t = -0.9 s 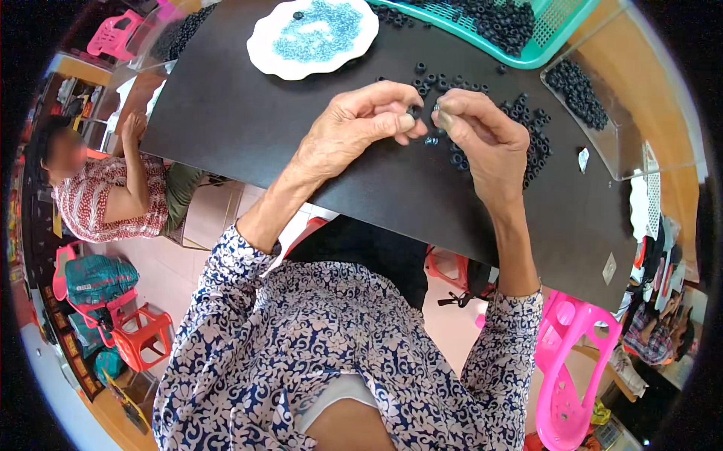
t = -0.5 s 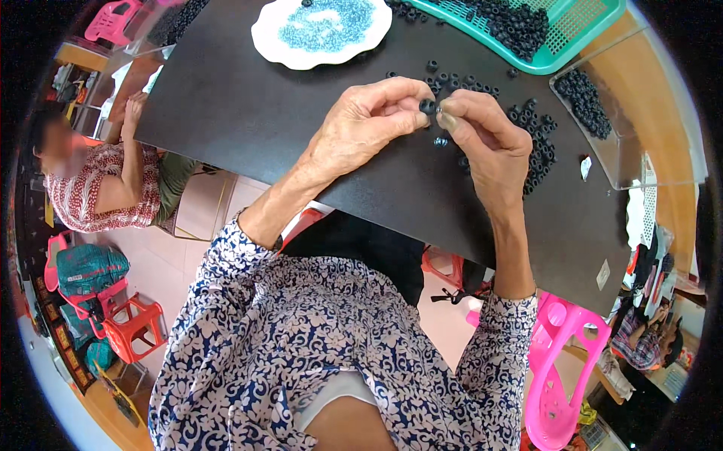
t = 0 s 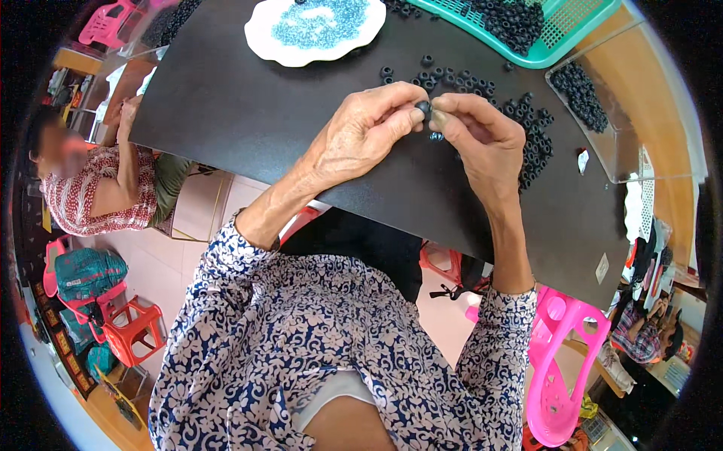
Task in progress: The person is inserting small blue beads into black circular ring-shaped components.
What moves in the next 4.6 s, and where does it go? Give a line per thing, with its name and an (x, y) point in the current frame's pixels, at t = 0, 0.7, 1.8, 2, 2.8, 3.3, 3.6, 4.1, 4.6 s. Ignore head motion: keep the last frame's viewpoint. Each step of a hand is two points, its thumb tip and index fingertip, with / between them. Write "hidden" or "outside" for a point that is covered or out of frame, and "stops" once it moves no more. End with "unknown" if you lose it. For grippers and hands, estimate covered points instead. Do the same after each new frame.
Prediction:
black plastic ring: (423, 109) (425, 110) (429, 119) (428, 119) (432, 120) (375, 109) (373, 117) (372, 118) (378, 121)
small blue bead: (432, 109) (432, 112) (427, 123) (427, 122) hidden hidden hidden hidden hidden
small black plastic ring: hidden hidden hidden hidden hidden (425, 117) (422, 112) (399, 117) (399, 128)
left hand: (417, 115)/(422, 111) (414, 106)/(426, 122) (423, 114)/(424, 139) (420, 111)/(418, 142) (422, 115)/(431, 124) (362, 104)/(380, 108) (363, 113)/(378, 117) (365, 117)/(378, 124) (370, 121)/(383, 120)
right hand: (441, 120)/(438, 101) (439, 120)/(439, 103) (437, 126)/(436, 107) (436, 130)/(437, 112) (432, 130)/(434, 108) (457, 111)/(449, 100) (430, 118)/(425, 105) (406, 131)/(399, 112) (403, 139)/(405, 117)

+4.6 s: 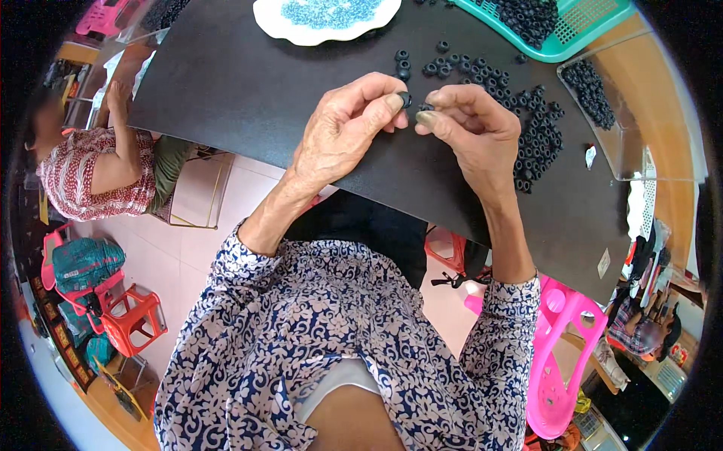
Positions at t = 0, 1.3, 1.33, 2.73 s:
black plastic ring: (404, 100) (416, 106) (416, 106) (425, 126)
small black plastic ring: (426, 108) (426, 113) (426, 112) (429, 128)
left hand: (398, 99)/(407, 100) (408, 107)/(415, 107) (410, 107)/(416, 108) (419, 123)/(430, 122)
right hand: (428, 120)/(431, 99) (426, 122)/(432, 108) (426, 122)/(432, 107) (424, 139)/(438, 120)

